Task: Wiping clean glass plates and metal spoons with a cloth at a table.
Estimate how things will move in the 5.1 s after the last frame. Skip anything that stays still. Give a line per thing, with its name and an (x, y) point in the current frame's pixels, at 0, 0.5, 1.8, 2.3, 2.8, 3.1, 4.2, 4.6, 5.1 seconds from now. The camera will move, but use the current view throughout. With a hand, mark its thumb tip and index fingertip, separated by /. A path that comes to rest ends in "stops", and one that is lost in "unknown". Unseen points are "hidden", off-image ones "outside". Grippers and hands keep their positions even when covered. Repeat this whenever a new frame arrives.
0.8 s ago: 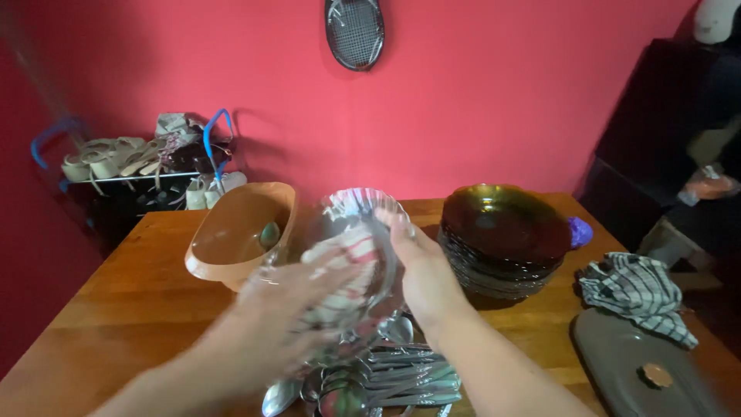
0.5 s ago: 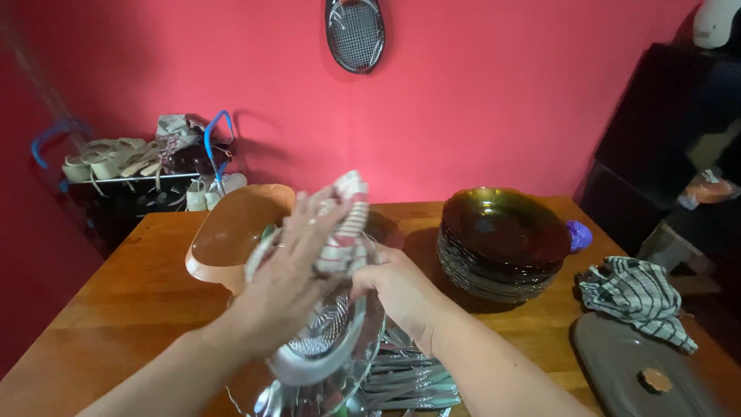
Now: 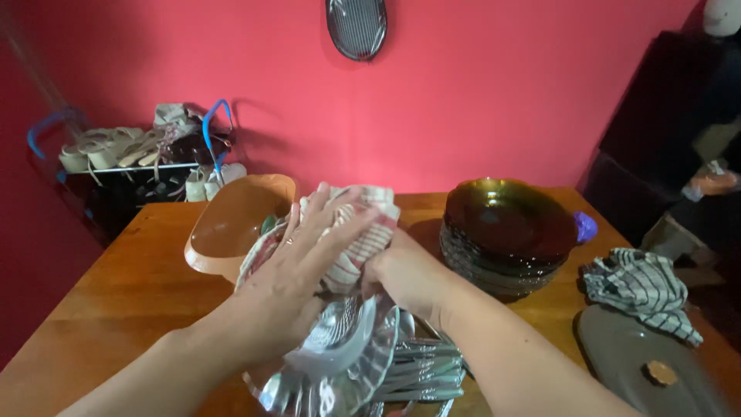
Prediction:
clear glass plate: (324, 319) (356, 320) (368, 320) (360, 298) (358, 303) (344, 272) (341, 278) (368, 291) (366, 261)
white cloth with red stripes: (347, 234) (366, 248) (336, 281) (366, 253) (326, 285) (286, 273) (321, 248) (322, 273) (352, 242)
left hand: (302, 293)/(370, 215) (332, 279)/(400, 227) (327, 273)/(355, 229) (331, 262)/(381, 228) (328, 263)/(354, 227) (300, 242)/(282, 213) (322, 234)/(325, 179) (336, 255)/(321, 198) (369, 232)/(338, 182)
right hand: (366, 285)/(341, 240) (385, 292)/(357, 268) (383, 285)/(377, 280) (344, 244)/(321, 221) (365, 274)/(355, 275) (365, 290)/(331, 244) (377, 274)/(343, 233) (391, 279)/(363, 252) (393, 275)/(365, 229)

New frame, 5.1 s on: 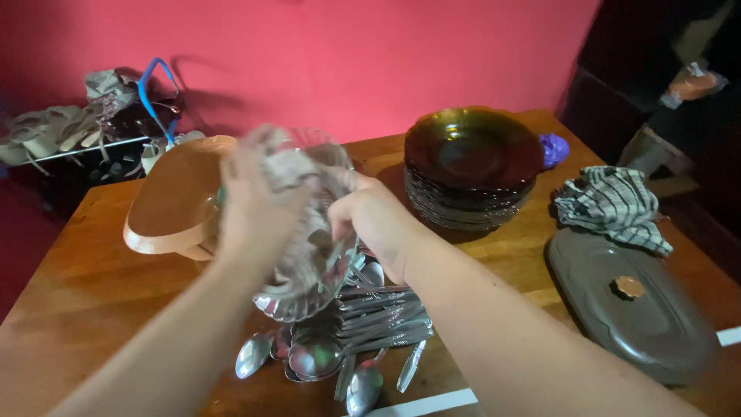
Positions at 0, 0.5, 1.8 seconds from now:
clear glass plate: (307, 222) (296, 210) (301, 180)
white cloth with red stripes: (289, 203) (300, 178) (313, 198)
left hand: (307, 189)/(259, 135) (282, 203)/(289, 91) (314, 196)/(292, 132)
right hand: (337, 233)/(303, 187) (339, 199)/(305, 169) (358, 118)/(291, 146)

